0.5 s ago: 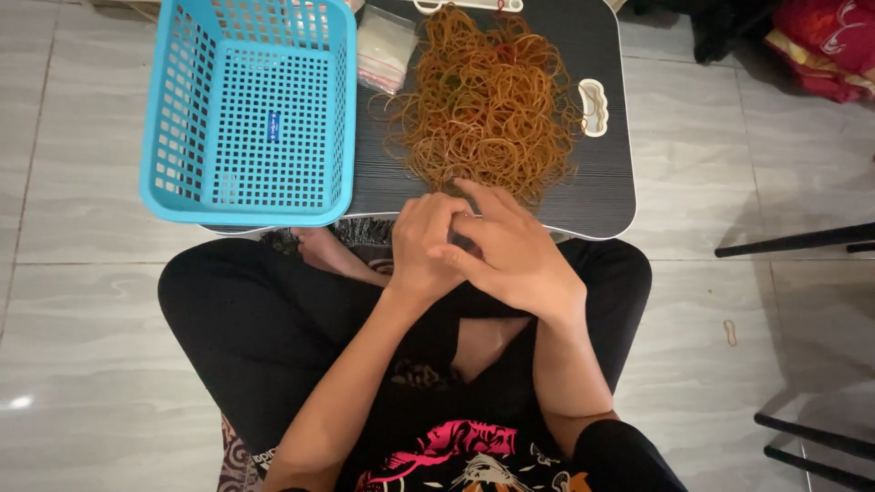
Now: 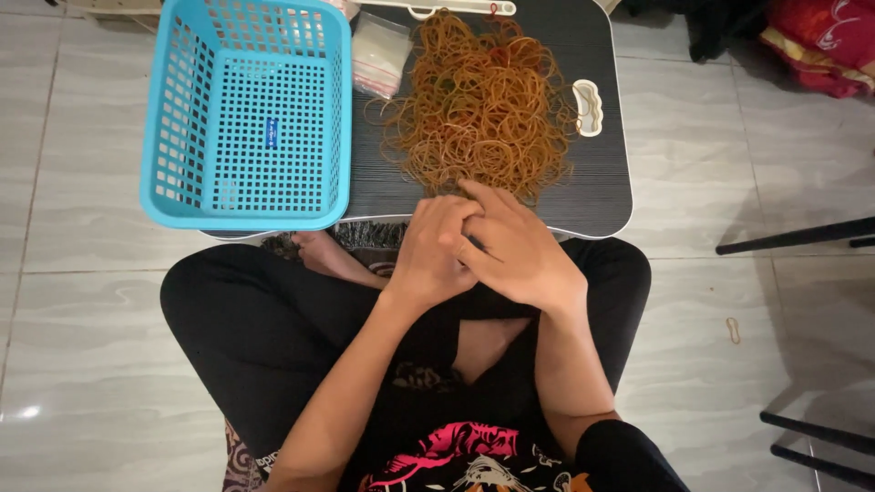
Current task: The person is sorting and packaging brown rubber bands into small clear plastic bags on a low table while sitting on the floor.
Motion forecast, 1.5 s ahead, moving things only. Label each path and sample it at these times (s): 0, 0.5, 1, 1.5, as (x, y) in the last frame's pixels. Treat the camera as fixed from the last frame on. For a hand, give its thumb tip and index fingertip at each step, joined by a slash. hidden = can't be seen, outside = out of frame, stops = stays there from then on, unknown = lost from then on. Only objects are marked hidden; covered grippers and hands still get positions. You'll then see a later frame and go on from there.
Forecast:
left hand: (487, 245)/(479, 220) (473, 227)/(460, 224) (443, 256)/(445, 218) (439, 272)/(441, 216)
right hand: (439, 237)/(463, 256) (422, 248)/(453, 254) (420, 261)/(442, 261) (425, 270)/(432, 260)

